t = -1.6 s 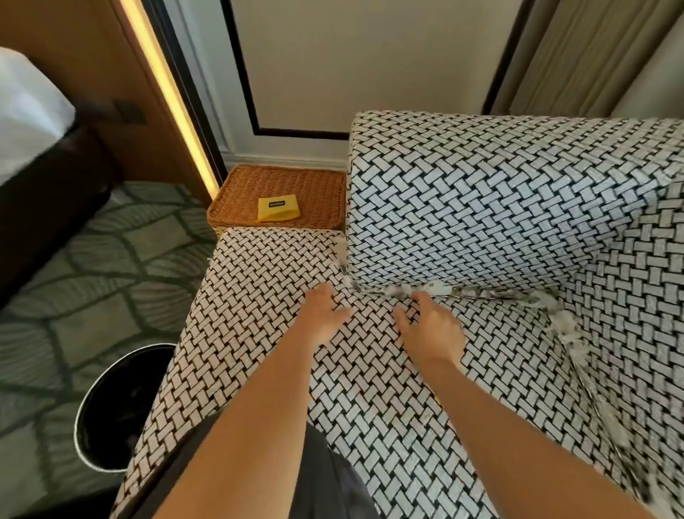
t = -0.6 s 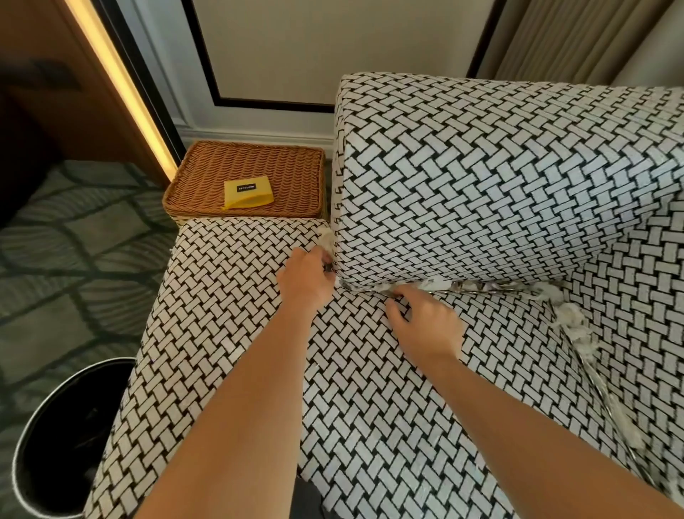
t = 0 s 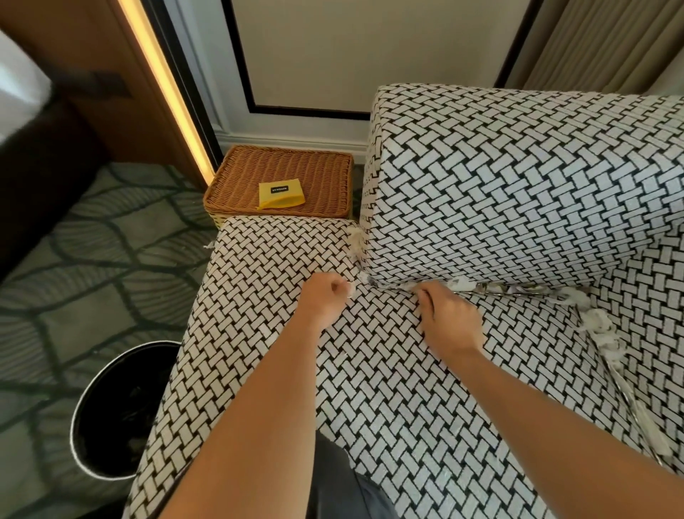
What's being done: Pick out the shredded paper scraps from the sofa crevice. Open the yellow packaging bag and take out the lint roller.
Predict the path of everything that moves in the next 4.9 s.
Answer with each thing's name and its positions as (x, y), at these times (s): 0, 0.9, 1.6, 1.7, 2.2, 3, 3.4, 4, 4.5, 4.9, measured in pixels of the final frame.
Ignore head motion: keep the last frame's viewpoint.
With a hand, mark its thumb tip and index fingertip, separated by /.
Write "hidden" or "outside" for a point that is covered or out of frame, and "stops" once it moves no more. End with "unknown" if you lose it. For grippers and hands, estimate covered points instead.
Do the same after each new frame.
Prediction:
yellow mesh zipper pouch: (281, 194) (281, 194) (281, 194) (279, 193) (279, 185) (321, 329) (348, 400) (395, 416) (389, 387) (338, 348)
silver coin: (351, 288) (280, 287) (245, 229) (245, 225) (240, 226) (288, 315) (334, 359) (377, 375) (389, 338) (381, 338)
left hand: (347, 280)/(347, 291) (271, 275)/(281, 295) (240, 221)/(249, 233) (237, 218)/(246, 231) (232, 222)/(242, 235) (281, 305)/(285, 313) (322, 344)/(342, 361) (365, 350)/(385, 358) (352, 346)/(365, 347) (311, 344)/(314, 345)
right hand: (421, 288)/(420, 291) (290, 277)/(283, 288) (276, 195)/(281, 197) (281, 203)/(282, 198) (282, 184)/(284, 176) (339, 307)/(324, 297) (348, 385)/(341, 387) (378, 367)/(388, 393) (390, 334)/(393, 352) (390, 337)/(382, 337)

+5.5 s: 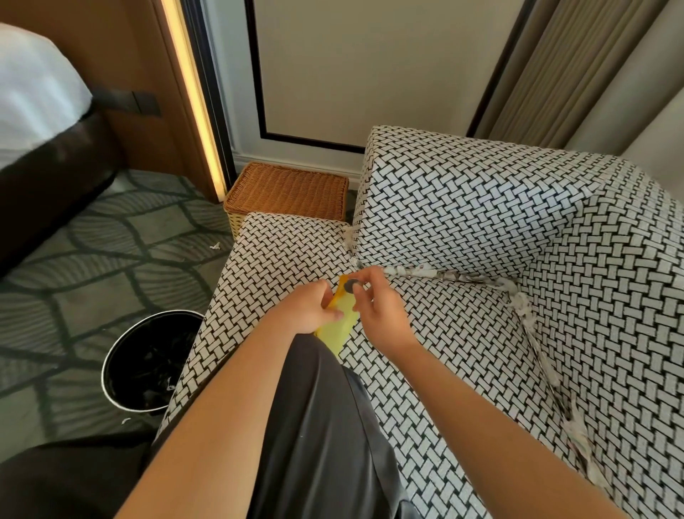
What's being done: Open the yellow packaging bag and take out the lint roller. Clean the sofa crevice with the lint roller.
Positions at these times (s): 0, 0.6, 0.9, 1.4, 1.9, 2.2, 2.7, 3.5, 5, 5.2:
yellow mesh zipper pouch: (338, 317) (343, 317) (343, 319) (344, 319) (325, 282) (324, 274) (314, 264) (318, 268) (331, 273) (327, 276)
silver coin: (351, 286) (356, 281) (355, 281) (361, 285) (326, 287) hidden hidden hidden hidden hidden
left hand: (344, 313)/(332, 303) (349, 318)/(336, 308) (350, 320)/(339, 309) (346, 301)/(335, 305) (309, 262)/(303, 280) (308, 262)/(305, 279) (301, 259)/(299, 280) (308, 265)/(303, 284) (321, 262)/(320, 285) (317, 263)/(317, 285)
right hand: (357, 285)/(353, 284) (359, 279)/(358, 282) (357, 280)/(356, 283) (368, 283)/(364, 286) (336, 279)/(333, 286) (374, 269)/(372, 267) (360, 265)/(366, 267) (363, 262)/(365, 268) (375, 277)/(383, 268) (373, 270)/(384, 268)

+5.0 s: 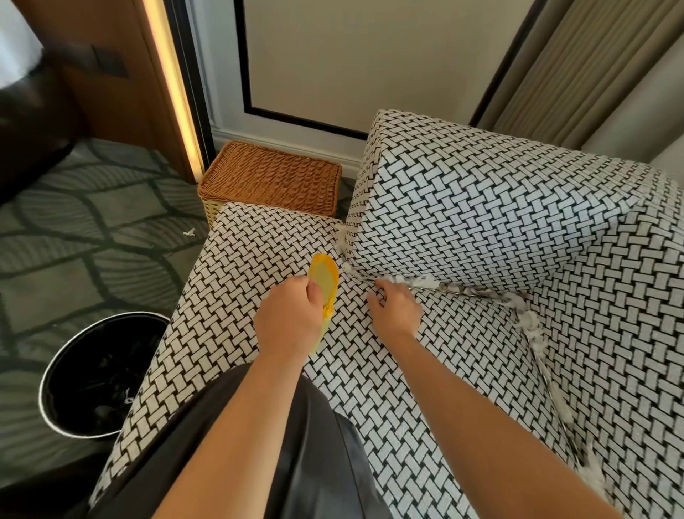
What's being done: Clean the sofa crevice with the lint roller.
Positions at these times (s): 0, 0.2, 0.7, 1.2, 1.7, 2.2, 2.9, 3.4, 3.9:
yellow mesh zipper pouch: (323, 291) (318, 293) (317, 295) (320, 295) (348, 326) (347, 317) (350, 319) (349, 319) (372, 355)
silver coin: hidden hidden hidden (359, 288) (353, 302) hidden hidden hidden hidden
left hand: (310, 276)/(308, 306) (305, 276)/(305, 304) (306, 275)/(307, 303) (314, 279)/(311, 305) (339, 299)/(333, 312) (340, 290)/(335, 313) (340, 286)/(337, 306) (340, 290)/(336, 311) (363, 317)/(358, 345)
right hand: (372, 288)/(381, 278) (369, 279)/(381, 276) (366, 278)/(374, 285) (359, 284)/(360, 290) (361, 295)/(355, 309) (403, 308)/(398, 304) (400, 285)/(415, 279) (389, 323)/(387, 321) (384, 320)/(379, 339)

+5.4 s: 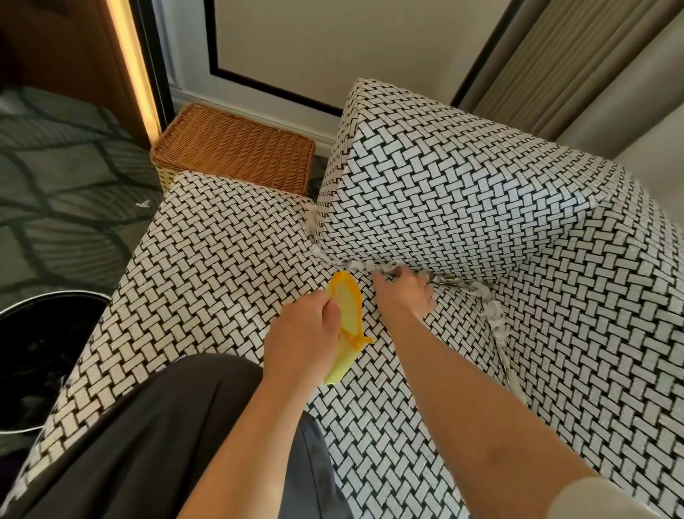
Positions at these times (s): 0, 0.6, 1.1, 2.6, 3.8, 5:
yellow mesh zipper pouch: (346, 325) (349, 325) (346, 325) (359, 336) (364, 331) (365, 340)
left hand: (333, 293)/(334, 322) (335, 295)/(338, 326) (333, 295)/(338, 324) (352, 310)/(347, 335) (355, 306)/(354, 334) (364, 324)/(363, 344)
right hand: (378, 270)/(398, 271) (375, 270)/(394, 268) (381, 281)/(384, 275) (407, 299)/(409, 289) (400, 273)/(406, 270) (407, 325)/(397, 339)

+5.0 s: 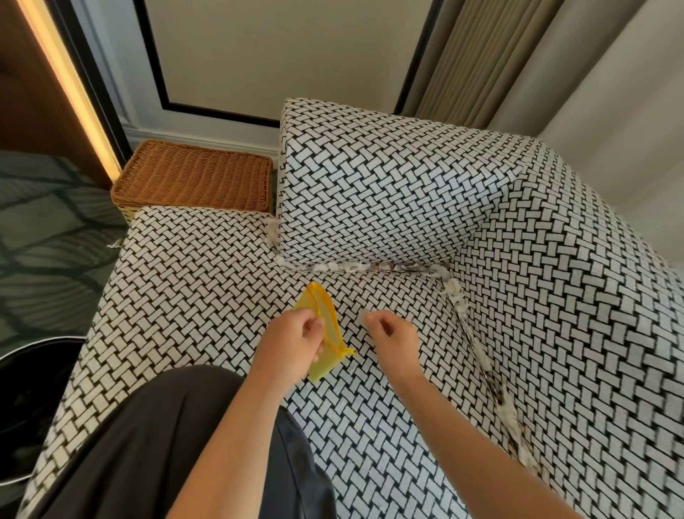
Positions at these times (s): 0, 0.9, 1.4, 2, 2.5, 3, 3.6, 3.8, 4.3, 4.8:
yellow mesh zipper pouch: (325, 332) (332, 331) (331, 317) (330, 316) (330, 317) (330, 316) (331, 317) (331, 319) (334, 342) (332, 337)
silver coin: hidden hidden hidden hidden hidden hidden hidden (376, 302) (341, 325) hidden
right hand: (366, 313)/(359, 327) (375, 315)/(372, 308) (385, 281)/(402, 267) (385, 272)/(394, 264) (386, 272)/(393, 266) (387, 271)/(389, 267) (378, 281)/(380, 273) (378, 302)/(376, 298) (347, 319)/(336, 326) (373, 320)/(372, 309)

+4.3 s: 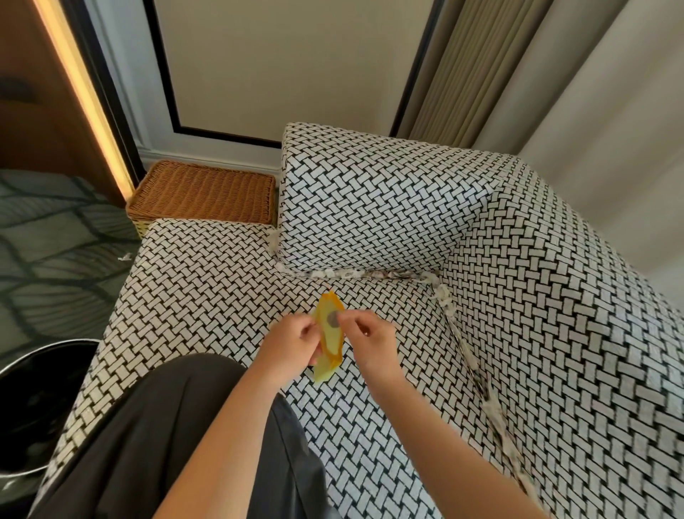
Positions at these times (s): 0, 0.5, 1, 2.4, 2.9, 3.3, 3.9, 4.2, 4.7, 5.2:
yellow mesh zipper pouch: (328, 336) (326, 331) (325, 320) (325, 317) (327, 322) (339, 344) (342, 347) (344, 338) (348, 334) (347, 332)
silver coin: hidden hidden hidden hidden (368, 291) (361, 320) hidden hidden hidden hidden
left hand: (319, 324)/(326, 338) (314, 317)/(321, 329) (313, 312)/(320, 327) (314, 307)/(316, 324) (316, 316)/(319, 331) (330, 335)/(337, 351) (331, 334)/(339, 347) (330, 328)/(337, 342) (338, 327)/(342, 346) (337, 326)/(342, 345)
right hand: (339, 314)/(329, 320) (365, 320)/(365, 310) (366, 281)/(380, 277) (363, 271)/(377, 278) (370, 291)/(365, 303) (363, 318)/(358, 325) (387, 332)/(386, 326) (391, 305)/(405, 293) (386, 278)/(400, 273) (386, 277)/(397, 274)

